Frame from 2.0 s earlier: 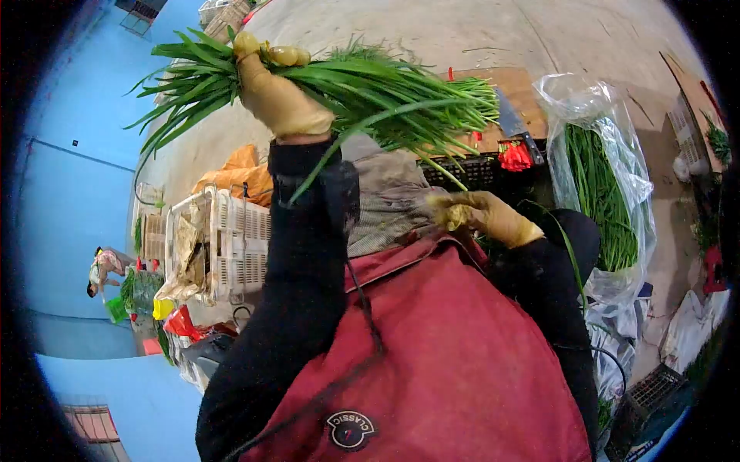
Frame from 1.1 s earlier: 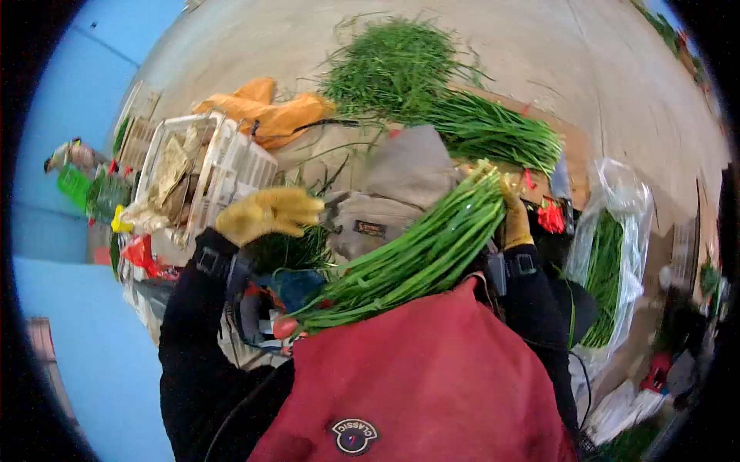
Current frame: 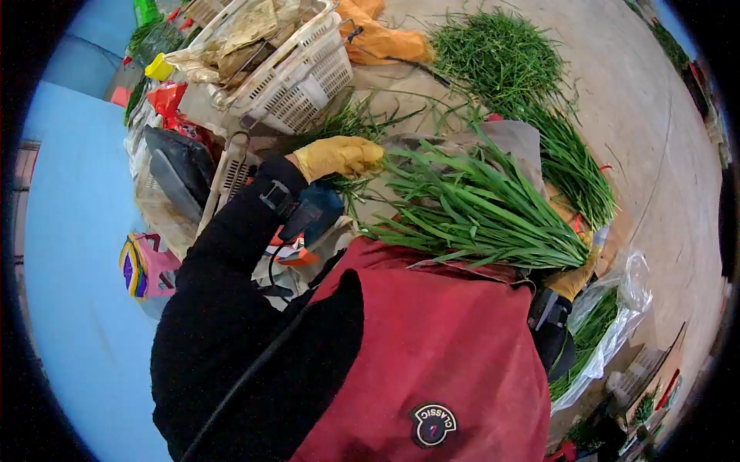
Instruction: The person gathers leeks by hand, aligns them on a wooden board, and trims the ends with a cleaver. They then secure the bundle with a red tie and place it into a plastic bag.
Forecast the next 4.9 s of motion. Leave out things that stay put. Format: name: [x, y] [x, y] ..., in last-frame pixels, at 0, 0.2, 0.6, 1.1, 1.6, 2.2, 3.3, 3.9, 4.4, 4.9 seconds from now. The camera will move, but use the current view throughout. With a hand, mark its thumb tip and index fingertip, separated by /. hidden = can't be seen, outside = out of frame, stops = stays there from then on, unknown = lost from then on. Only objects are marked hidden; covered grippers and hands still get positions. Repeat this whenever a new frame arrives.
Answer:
large bunch of green leeks: [491, 214] [488, 214] [495, 213] [501, 213] [501, 209] [493, 208] [493, 204] [496, 216] [486, 225] [515, 245]
few loose leek stalks: hidden hidden hidden hidden [380, 157] [317, 155] [272, 43] outside hidden [665, 138]
left hand: [367, 152]/[380, 157] [370, 191]/[379, 188] [353, 174]/[358, 172] [406, 200]/[412, 194] [313, 136]/[323, 136] [241, 158]/[243, 148] outside unknown
right hand: [594, 246]/[587, 236] [588, 250]/[581, 240] [590, 260]/[584, 248] [592, 264]/[584, 250] [594, 258]/[583, 244] [591, 258]/[582, 247] [590, 257]/[585, 245] [604, 225]/[606, 211] [578, 195]/[572, 171] [618, 242]/[621, 208]

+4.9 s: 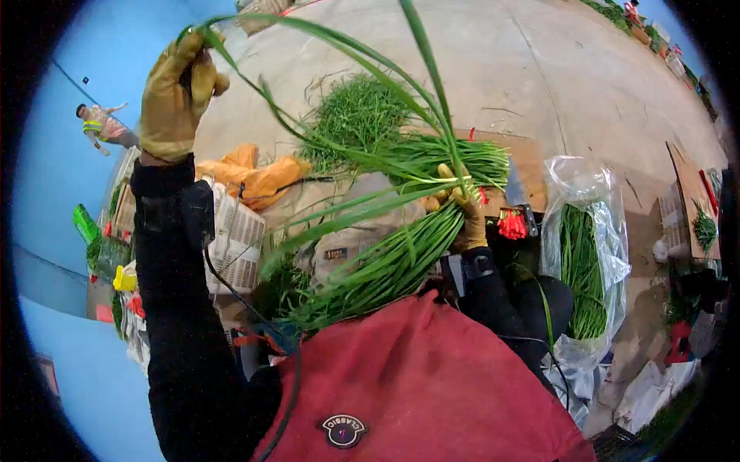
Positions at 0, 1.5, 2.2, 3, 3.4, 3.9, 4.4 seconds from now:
large bunch of green leeks: [382, 268] [369, 270] [426, 266] [436, 269] [494, 207] [513, 182] [574, 153]
left hand: [195, 47]/[212, 43] [306, 206]/[316, 193] [448, 234]/[458, 250] [445, 266]/[457, 259] [340, 231]/[347, 230] [363, 116]/[376, 107] [338, 124]/[351, 120]
right hand: [461, 190]/[456, 161] [434, 196]/[443, 173] [504, 200]/[468, 202] [512, 202]/[497, 198] [610, 189]/[597, 181] [635, 197]/[624, 186] [664, 217]/[658, 205]

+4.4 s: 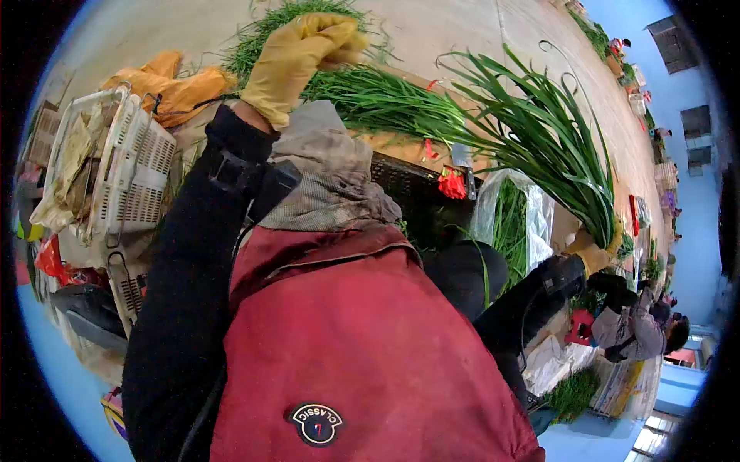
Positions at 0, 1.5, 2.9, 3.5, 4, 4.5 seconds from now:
large bunch of green leeks: [549, 144] [426, 94] [412, 98] [410, 97] [409, 96] [428, 105]
left hand: [350, 28]/[361, 29] [433, 120]/[445, 87] [423, 124]/[437, 89] [419, 123]/[436, 90] [419, 122]/[435, 91] [425, 125]/[444, 90]
right hand: [616, 230]/[614, 219] [493, 152]/[492, 145] [495, 137]/[490, 135] [459, 122]/[460, 123] [479, 95]/[477, 95] [516, 216]/[515, 212]

